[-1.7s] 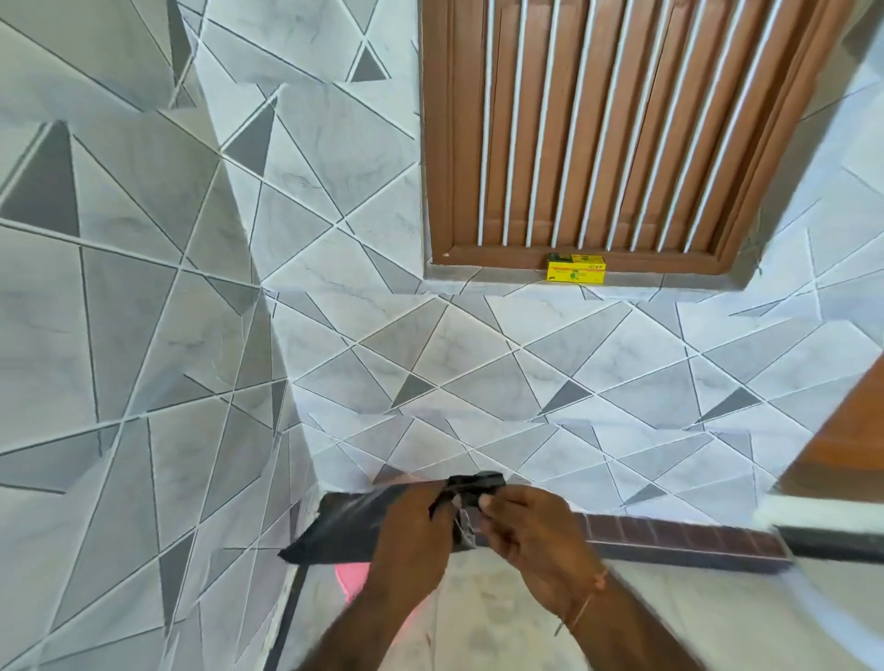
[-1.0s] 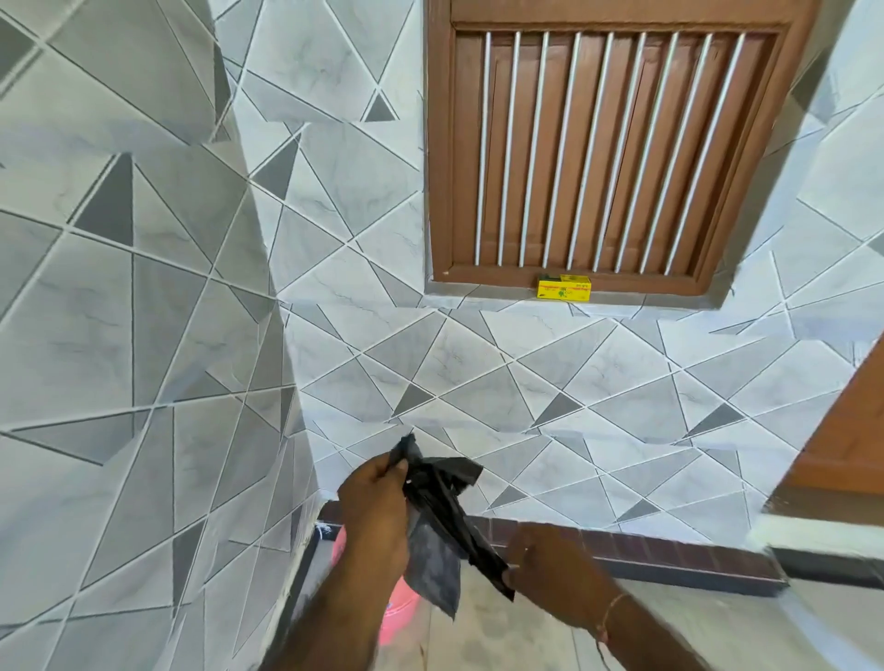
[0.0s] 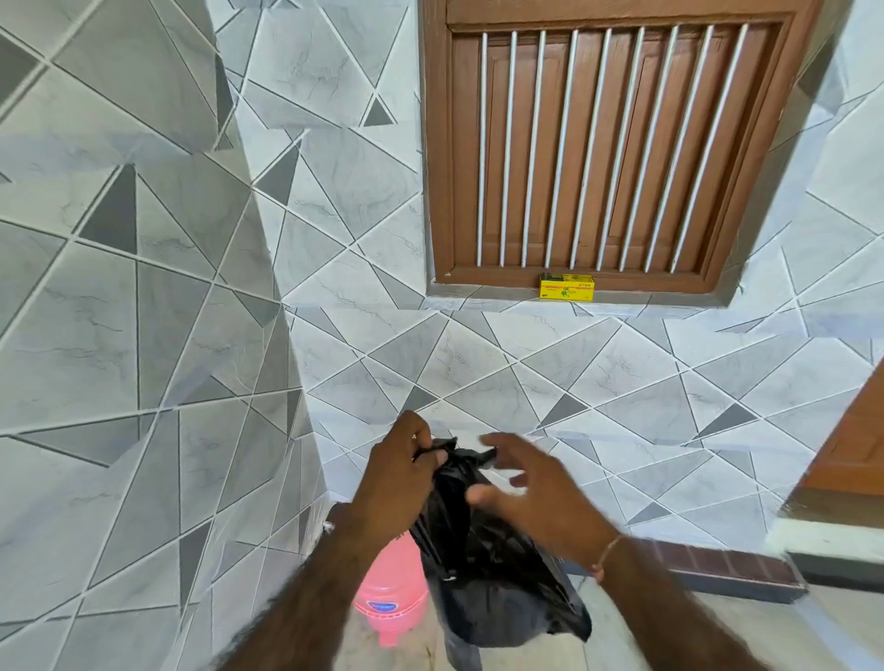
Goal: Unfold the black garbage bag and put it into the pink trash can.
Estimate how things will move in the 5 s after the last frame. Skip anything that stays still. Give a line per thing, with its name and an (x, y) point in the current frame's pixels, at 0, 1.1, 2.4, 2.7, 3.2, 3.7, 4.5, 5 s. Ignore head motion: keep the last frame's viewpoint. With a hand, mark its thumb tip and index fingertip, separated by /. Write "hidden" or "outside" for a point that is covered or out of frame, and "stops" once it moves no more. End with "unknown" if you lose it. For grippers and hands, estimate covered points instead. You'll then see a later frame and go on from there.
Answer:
black garbage bag: (481, 560) (465, 521) (380, 432) (345, 540) (304, 494) (299, 504) (357, 465) (372, 498)
left hand: (439, 446)/(428, 448) (371, 483)/(390, 474) (276, 498)/(282, 473) (240, 538)/(244, 534) (210, 491)/(207, 477) (221, 519)/(216, 509) (319, 478)/(312, 455) unknown
right hand: (472, 497)/(476, 451) (580, 471)/(564, 453) (466, 432)/(465, 429) (435, 485)/(436, 492) (386, 440)/(386, 432) (363, 481)/(366, 458) (408, 459)/(412, 423) (396, 504)/(398, 506)

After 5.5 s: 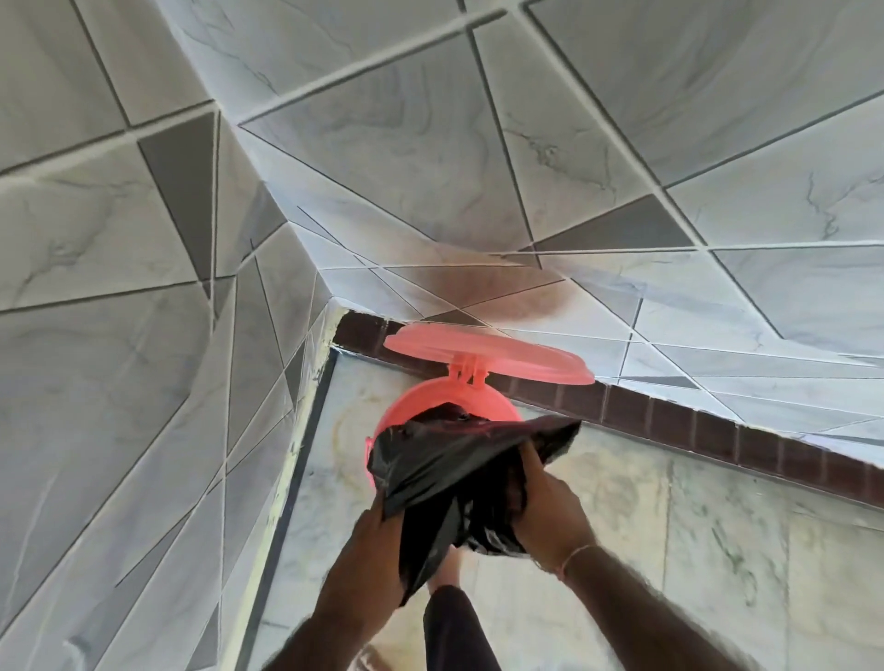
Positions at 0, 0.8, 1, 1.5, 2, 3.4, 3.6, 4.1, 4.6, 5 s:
black garbage bag: (459, 481) (450, 487) (455, 505) (458, 462) (452, 457) (456, 464) stops
left hand: (413, 539)/(421, 478) (363, 516)/(365, 474) (369, 537)/(360, 497) (369, 483)/(377, 436) (387, 391)/(381, 409) (374, 462)/(379, 452) (373, 427)/(376, 424) (428, 411)/(427, 380) (390, 379)/(403, 377) (419, 353)/(421, 352)
right hand: (511, 501)/(512, 429) (534, 501)/(534, 459) (534, 512)/(544, 469) (535, 443)/(534, 419) (507, 379)/(512, 398) (542, 457)/(529, 447) (533, 420)/(527, 412) (499, 406)/(501, 378) (563, 434)/(550, 414) (602, 400)/(583, 404)

